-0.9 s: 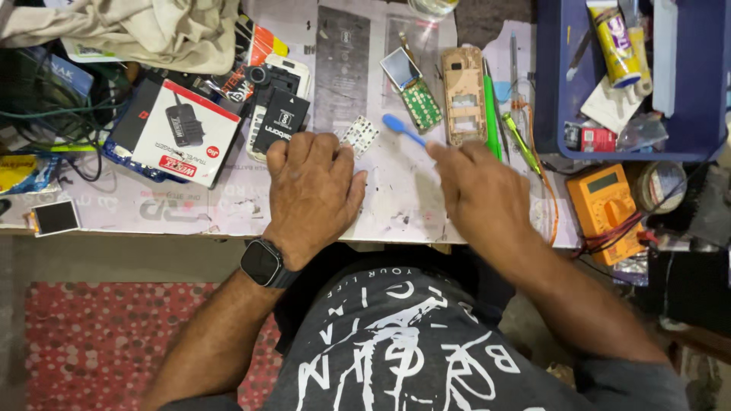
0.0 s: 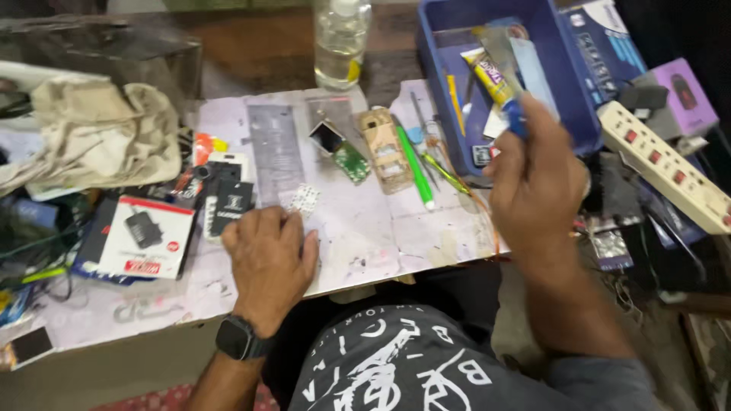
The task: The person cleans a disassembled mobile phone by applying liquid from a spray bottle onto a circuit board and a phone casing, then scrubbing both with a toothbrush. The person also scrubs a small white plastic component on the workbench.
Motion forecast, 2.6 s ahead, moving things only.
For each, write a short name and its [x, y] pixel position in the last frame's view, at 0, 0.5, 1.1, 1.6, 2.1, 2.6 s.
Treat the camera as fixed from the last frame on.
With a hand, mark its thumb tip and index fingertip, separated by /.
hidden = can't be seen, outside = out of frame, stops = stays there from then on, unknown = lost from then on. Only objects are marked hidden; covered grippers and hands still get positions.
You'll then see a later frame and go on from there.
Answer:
blue toothbrush: [516, 114] [518, 104] [307, 127] [246, 150] [279, 164] [309, 181]
green phone circuit board with screen: [340, 152] [340, 152] [323, 141] [294, 162] [262, 185] [252, 189]
left hand: [317, 236]/[301, 220] [310, 236]/[296, 219] [296, 227]/[290, 221] [266, 224]/[261, 221] [254, 229]/[255, 230] [231, 247]/[228, 238]
right hand: [512, 149]/[526, 117] [483, 152]/[479, 123] [330, 156]/[328, 128] [271, 186]/[274, 151] [281, 192]/[285, 159] [324, 209]/[320, 180]

